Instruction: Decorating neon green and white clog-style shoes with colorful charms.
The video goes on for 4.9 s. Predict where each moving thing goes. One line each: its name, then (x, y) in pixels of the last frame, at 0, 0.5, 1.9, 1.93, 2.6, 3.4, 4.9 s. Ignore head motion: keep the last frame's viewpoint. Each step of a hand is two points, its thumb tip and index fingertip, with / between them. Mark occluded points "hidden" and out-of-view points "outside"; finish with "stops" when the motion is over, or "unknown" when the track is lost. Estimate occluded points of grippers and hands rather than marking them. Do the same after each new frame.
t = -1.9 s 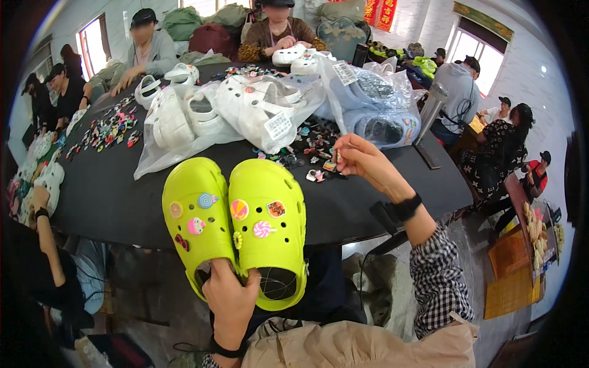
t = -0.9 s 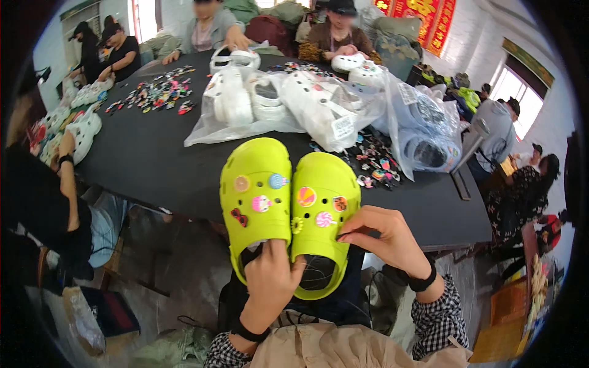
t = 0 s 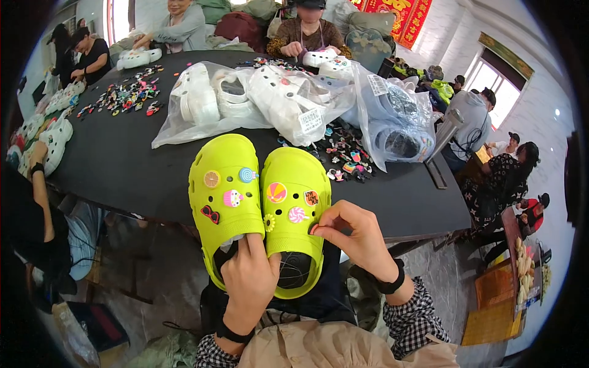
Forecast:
watermelon slice charm: (314, 229) (311, 228) (309, 227) (307, 227) (309, 233) (313, 239) (317, 205)
pair of white clogs: (290, 101) (290, 101) (290, 101) (290, 101) (282, 93) (273, 82) (273, 82)
clear plastic shoe bag: (296, 104) (296, 104) (296, 104) (296, 104) (287, 95) (273, 83) (275, 84)
left hand: (273, 254)/(252, 224) (269, 251)/(248, 222) (269, 257)/(246, 227) (268, 257)/(244, 228) (270, 262)/(243, 231) (281, 261)/(246, 236) (272, 252)/(246, 226)
right hand: (317, 231)/(324, 224) (304, 255)/(316, 228) (359, 167)/(353, 162) (356, 159)/(350, 153) (285, 124)/(281, 98) (292, 115)/(291, 115) (300, 253)/(295, 234)

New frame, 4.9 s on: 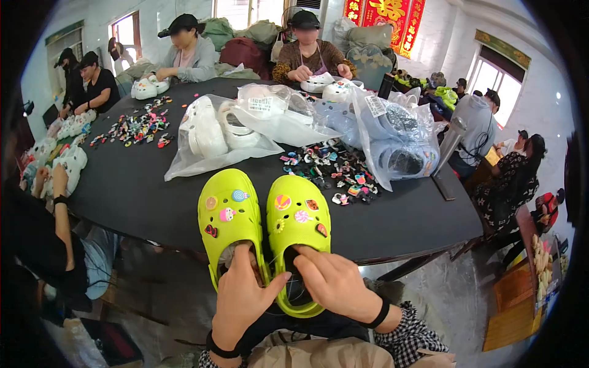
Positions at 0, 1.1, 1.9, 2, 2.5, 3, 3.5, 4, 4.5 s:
small red and white charm: hidden (272, 214) (256, 219) (258, 220) (252, 227) (252, 228) (255, 238) stops
left hand: (280, 276)/(255, 251) (258, 273)/(255, 233) (233, 257)/(246, 237) (253, 254)/(261, 237) (252, 249)/(245, 239) (249, 251)/(243, 243) (258, 255)/(250, 244) (261, 258)/(251, 246) (264, 256)/(253, 244)
right hand: (306, 276)/(299, 258) (274, 219)/(265, 211) (256, 224)/(250, 219) (259, 226)/(252, 221) (258, 233)/(249, 229) (258, 230)/(256, 220) (261, 237)/(260, 230) (265, 237)/(261, 228) (262, 236)/(265, 225)

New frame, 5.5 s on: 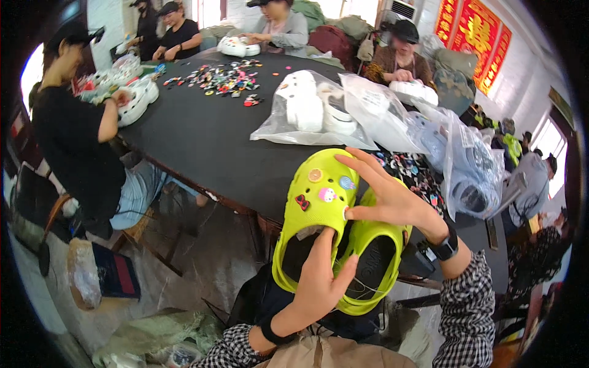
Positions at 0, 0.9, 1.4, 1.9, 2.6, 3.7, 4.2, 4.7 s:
pair of neon green clogs: (343, 230) (353, 235) (355, 230) (355, 224) (350, 226) (341, 233) (353, 227) (349, 228)
watermelon slice charm: hidden (399, 247) (399, 248) (394, 252) (396, 243) (387, 244) (400, 231) (397, 230)
small red and white charm: (347, 213) (354, 221) (354, 223) (350, 227) (349, 218) (339, 219) (348, 197) (347, 195)
left hand: (355, 259)/(335, 225) (340, 269)/(339, 242) (342, 274)/(340, 243) (337, 276)/(335, 248) (337, 267)/(333, 238) (329, 268)/(325, 236) (345, 253)/(328, 208) (329, 296)/(324, 260)
right hand: (350, 217)/(341, 158) (513, 297)/(511, 256) (532, 249)/(536, 208) (539, 225)/(549, 189) (524, 265)/(541, 231) (441, 304)/(454, 278) (344, 307)/(354, 285) (341, 310)/(355, 288)

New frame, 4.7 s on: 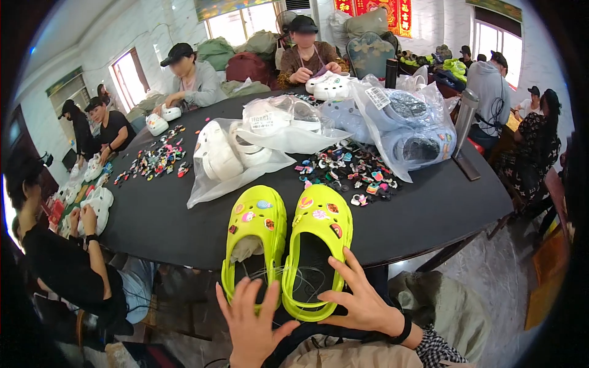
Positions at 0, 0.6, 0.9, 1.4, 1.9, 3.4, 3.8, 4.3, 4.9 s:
pair of neon green clogs: (286, 250) (258, 255) (201, 255) (168, 222) (157, 222) (152, 217) (153, 214) (132, 216) (121, 226)
watermelon slice charm: (336, 230) (331, 222) (282, 222) hidden hidden hidden hidden hidden hidden
small red and white charm: (270, 224) (272, 224) (226, 225) hidden hidden hidden hidden hidden hidden
pair of white clogs: (287, 122) (287, 122) (287, 122) (287, 122) (287, 122) (287, 122) (287, 122) (281, 123) (249, 112)
clear plastic shoe bag: (290, 125) (290, 125) (290, 125) (290, 125) (290, 125) (290, 125) (290, 125) (283, 124) (250, 116)
left hand: (295, 315)/(271, 288) (305, 314)/(297, 287) (278, 311)/(256, 279) (183, 281)/(156, 257) (196, 265)/(165, 234) (176, 237)/(162, 211) (176, 238)/(163, 213) (183, 237)/(168, 214) (187, 236)/(171, 214)
right hand: (322, 321)/(320, 299) (315, 316)/(325, 275) (281, 309)/(275, 275) (202, 285)/(182, 249) (259, 144)/(258, 124) (386, 147)/(380, 146) (335, 145)/(328, 129) (321, 141)/(317, 117) (302, 129)/(295, 121)

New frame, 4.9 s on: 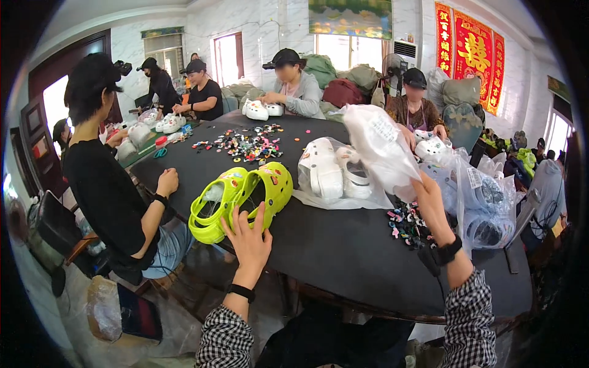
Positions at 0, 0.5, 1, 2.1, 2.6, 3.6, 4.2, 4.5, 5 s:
pair of neon green clogs: (241, 199) (215, 173) stops
pair of white clogs: (382, 149) (314, 253) (336, 239) (343, 240) (343, 240) (343, 240) (343, 240) (343, 240) (339, 246)
clear plastic shoe bag: (383, 153) (315, 262) (332, 253) (337, 254) (337, 250) (338, 254) (335, 257) (333, 263) (331, 270)
left hand: (264, 230)/(261, 204) (262, 279)/(249, 258) (285, 262)/(274, 231) (264, 315)/(269, 324) (258, 312)/(257, 324) (218, 280)/(218, 278) (330, 328)/(338, 319) (333, 307)/(332, 283) (323, 257)/(303, 238)
right hand: (413, 181)/(408, 172) (385, 267)/(370, 246) (380, 301)/(372, 276) (294, 342)/(282, 327) (276, 329)/(275, 325) (386, 317)/(392, 312) (379, 329)/(387, 324) (361, 353)/(367, 350) (351, 363)/(351, 357)

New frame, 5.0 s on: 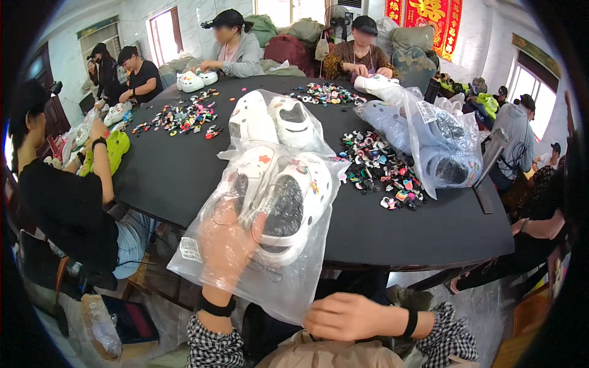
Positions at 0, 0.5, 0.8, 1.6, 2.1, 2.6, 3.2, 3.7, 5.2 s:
pair of white clogs: (271, 202) (282, 216) (274, 220) (287, 255) (265, 197) (295, 163) (295, 190) stops
clear plastic shoe bag: (265, 230) (275, 227) (268, 227) (385, 165) (460, 132) (354, 206) (250, 250) (212, 245) (259, 229)
left hand: (259, 218)/(236, 201) (262, 263)/(248, 236) (270, 261)/(255, 247) (249, 288)/(244, 277) (246, 217)/(233, 198) (321, 242)/(275, 172) (256, 271)/(206, 218) (197, 307)/(140, 243) (233, 224)/(238, 207)
right hand: (318, 330)/(314, 324) (306, 149)/(306, 143) (296, 165)/(300, 169) (458, 83)/(457, 77) (533, 97)/(528, 85) (370, 225)/(335, 202) (282, 314)/(261, 277) (257, 278)/(213, 209) (263, 215)/(262, 209)

